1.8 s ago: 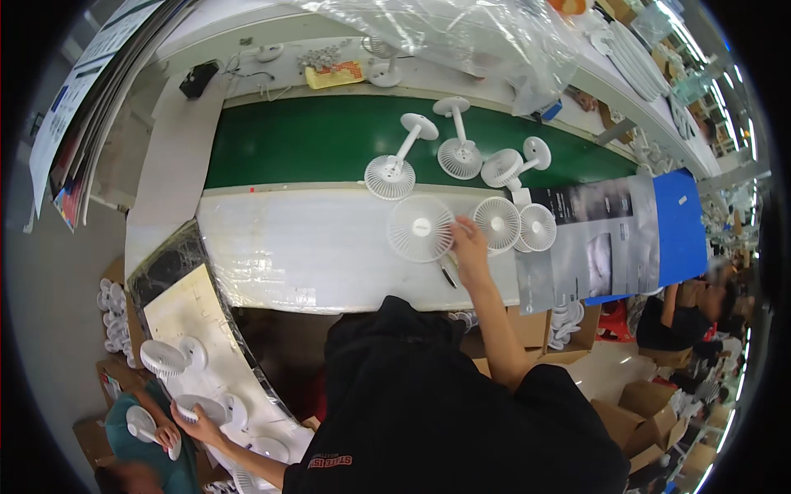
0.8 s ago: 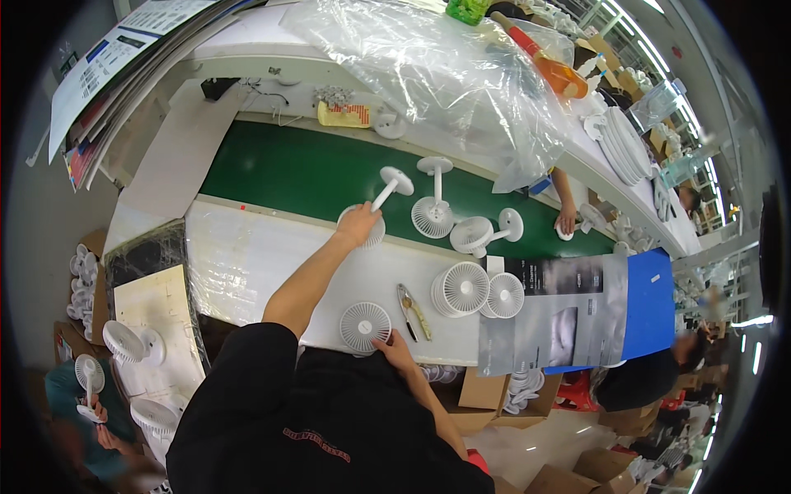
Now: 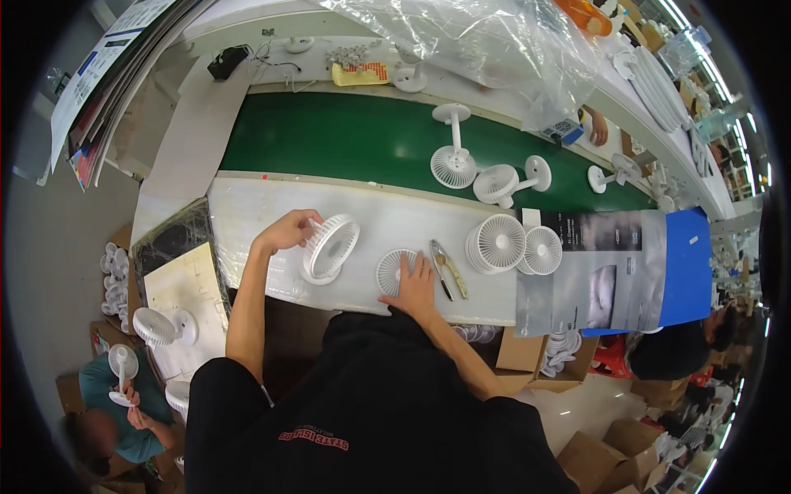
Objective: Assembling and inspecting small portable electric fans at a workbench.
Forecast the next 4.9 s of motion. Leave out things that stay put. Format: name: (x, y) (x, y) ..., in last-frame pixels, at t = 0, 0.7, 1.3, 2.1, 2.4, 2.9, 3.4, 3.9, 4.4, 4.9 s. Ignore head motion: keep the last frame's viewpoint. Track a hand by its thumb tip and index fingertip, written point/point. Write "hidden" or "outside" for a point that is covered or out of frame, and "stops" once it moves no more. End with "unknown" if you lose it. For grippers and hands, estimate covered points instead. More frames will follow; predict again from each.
white desk fan: (329, 249) (306, 261) (378, 284) (417, 290) (429, 297) (439, 312) (423, 308) (413, 272) (441, 285) (434, 313)
round white fan grille: (400, 273) (400, 273) (385, 269) (471, 241) (497, 246) (511, 255) (488, 257) (427, 258) (445, 285) (436, 319)
left hand: (309, 236)/(319, 232) (296, 272)/(286, 244) (360, 247)/(358, 206) (463, 321)/(445, 188) (480, 319)/(466, 187) (494, 329)/(468, 191) (475, 347)/(466, 191) (422, 280)/(434, 201) (441, 309)/(458, 257) (432, 343)/(457, 281)
right hand: (387, 296)/(405, 255) (386, 294)/(406, 251) (367, 311)/(385, 229) (425, 321)/(479, 200) (449, 338)/(485, 206) (452, 364)/(494, 202) (431, 359)/(490, 206) (438, 295)/(461, 208) (487, 259)/(461, 261) (472, 280)/(451, 291)

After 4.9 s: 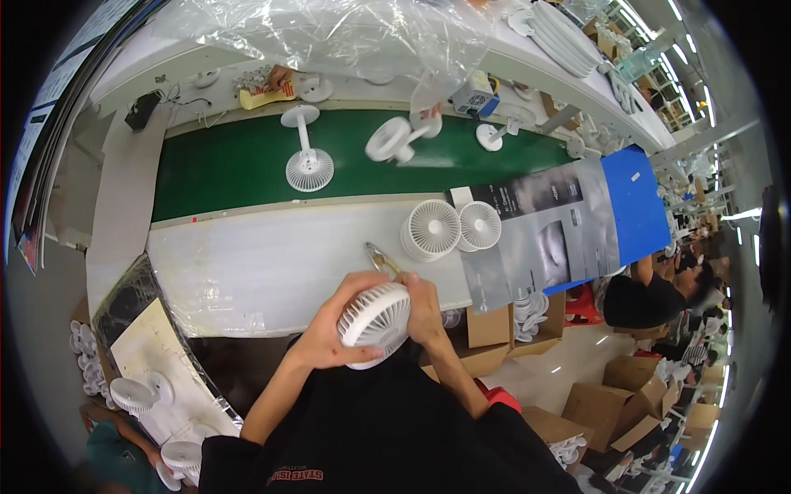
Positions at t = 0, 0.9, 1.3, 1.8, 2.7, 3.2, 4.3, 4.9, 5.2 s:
white desk fan: (374, 321) (327, 318) (332, 331) (161, 324) (131, 346) stops
white desk fan: (307, 154) (307, 154) (307, 154) (307, 154) (307, 154) (265, 142) (277, 302) stops
round white fan grille: (381, 325) (315, 315) (322, 330) (147, 313) (122, 342) stops
round white fan grille: (434, 227) (434, 227) (434, 227) (438, 235) (338, 257) (336, 277) stops
left hand: (381, 351)/(389, 283) (276, 309)/(297, 271) (294, 337)/(295, 291) (149, 330)/(124, 322) (171, 261)/(157, 250) (265, 168)/(271, 147) (222, 302)/(217, 295) (257, 313)/(226, 306) (259, 301)/(229, 293)
right hand: (409, 276)/(392, 292) (309, 363)/(288, 306) (308, 369)/(291, 315) (433, 261)/(441, 245) (350, 282)/(360, 263) (333, 306)/(345, 283) (350, 309)/(337, 278) (344, 308)/(326, 271) (350, 311)/(330, 275)

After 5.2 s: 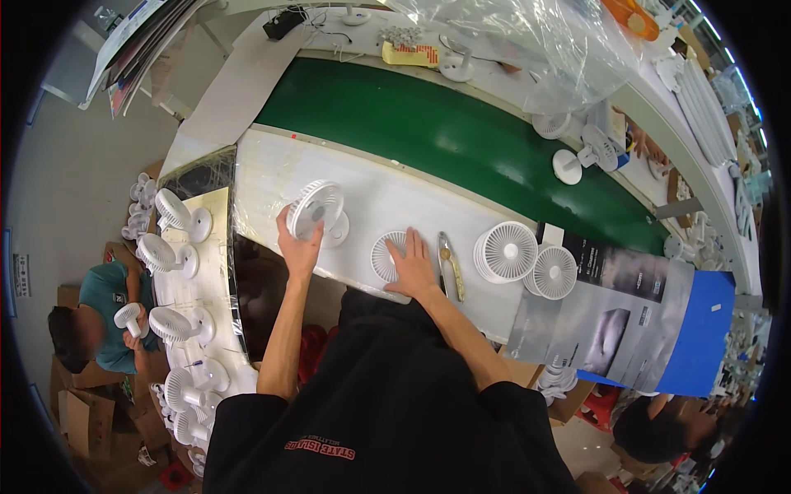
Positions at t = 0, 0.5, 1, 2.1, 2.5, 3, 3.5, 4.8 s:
white desk fan: (319, 214) (376, 240) (422, 271) (480, 306) (482, 311) (488, 316) (494, 314) (472, 313)
round white fan grille: (397, 257) (449, 246) (430, 256) (528, 273) (531, 279) (540, 287) (546, 285) (502, 283)
left hand: (315, 224)/(293, 204) (364, 229)/(347, 181) (408, 214)/(426, 203) (491, 325)/(502, 209) (493, 324)/(498, 219) (500, 329)/(503, 226) (499, 337)/(512, 227) (472, 364)/(523, 214)
right hand: (392, 282)/(392, 240) (430, 286)/(448, 221) (421, 304)/(431, 226) (473, 328)/(516, 236) (479, 341)/(519, 247) (478, 345)/(514, 245) (484, 347)/(513, 243) (455, 371)/(525, 249)

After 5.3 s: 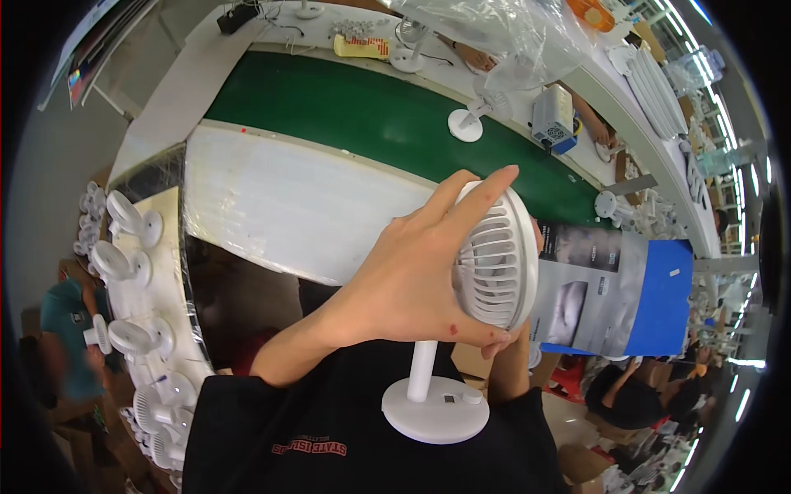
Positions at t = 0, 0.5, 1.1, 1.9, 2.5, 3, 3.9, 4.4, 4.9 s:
white desk fan: (476, 296) (488, 299) (463, 299) (408, 249) (415, 243) (421, 271) (349, 262) (330, 270) (332, 288)
round white fan grille: (526, 257) (541, 258) (506, 261) (424, 231) (423, 240) (429, 266) (339, 254) (317, 266) (324, 284)
left hand: (486, 329)/(509, 181) (488, 330)/(496, 184) (469, 331)/(485, 190) (411, 270)/(433, 132) (413, 268)/(428, 201) (427, 279)/(464, 225) (304, 230)/(344, 195) (285, 273)/(293, 216) (274, 314)/(276, 227)
right hand: (475, 369)/(505, 211) (477, 388)/(514, 220) (450, 374)/(500, 219) (402, 292)/(422, 197) (473, 213)/(441, 209) (477, 230)/(449, 238) (324, 293)/(327, 226) (307, 306)/(292, 245) (320, 304)/(327, 226)

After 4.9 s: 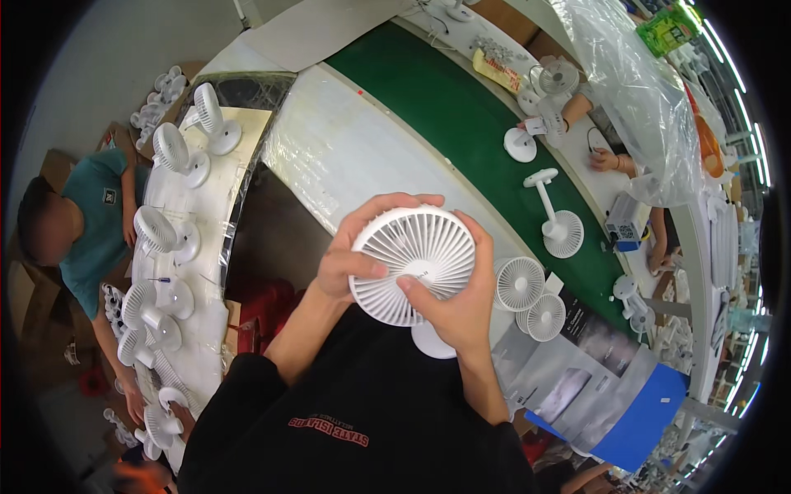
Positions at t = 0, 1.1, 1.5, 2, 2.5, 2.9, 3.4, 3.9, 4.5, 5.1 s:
white desk fan: (417, 274) (358, 225) (198, 172) (176, 177) (187, 161) stops
white desk fan: (162, 420) (162, 420) (162, 420) (162, 420) (162, 420) (168, 27) (363, 139) (475, 250) (444, 250) (435, 249)
round white fan grille: (415, 267) (359, 207) (196, 164) (167, 171) (178, 154) stops
round white fan grille: hidden hidden hidden hidden hidden (207, 52) (355, 105) (519, 238) (490, 247) (474, 254)
left hand: (372, 275)/(415, 197) (337, 216)/(338, 163) (210, 168)/(188, 150) (177, 167)/(156, 161) (135, 120)/(113, 120) (198, 28)/(177, 38) (359, 64)/(359, 53) (496, 193)/(508, 162) (443, 254)/(474, 215) (439, 277)/(457, 245)
right hand: (413, 284)/(452, 218) (411, 276)/(436, 233) (430, 302)/(439, 283) (407, 304)/(416, 284) (406, 301)/(415, 280) (405, 299)/(416, 279) (447, 248)/(452, 221) (550, 237)/(547, 214) (501, 249)/(532, 211) (423, 307)/(499, 213)

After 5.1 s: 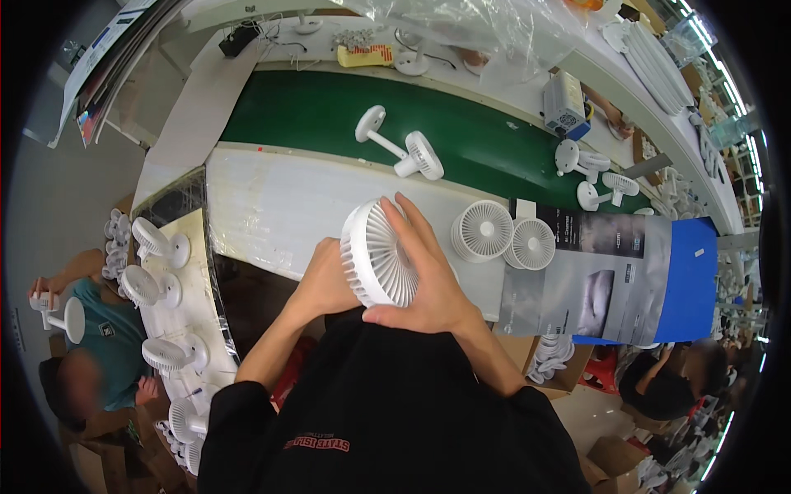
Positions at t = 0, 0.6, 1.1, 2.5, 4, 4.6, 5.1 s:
white desk fan: (381, 256) (383, 317) (372, 271) (353, 274) (267, 319) (279, 310) (276, 304)
round white fan grille: (391, 253) (385, 315) (376, 268) (360, 269) (251, 300) (210, 311) (213, 297)
left hand: (377, 287)/(379, 251) (374, 332)/(376, 287) (371, 290)/(364, 270) (346, 287)/(343, 278) (255, 334)/(236, 290) (253, 338)/(241, 281) (224, 332)/(223, 294)
right hand: (359, 328)/(386, 207) (360, 367)/(364, 277) (356, 316)/(367, 232) (347, 285)/(360, 234) (275, 317)/(281, 275) (223, 344)/(236, 267) (225, 322)/(237, 251)

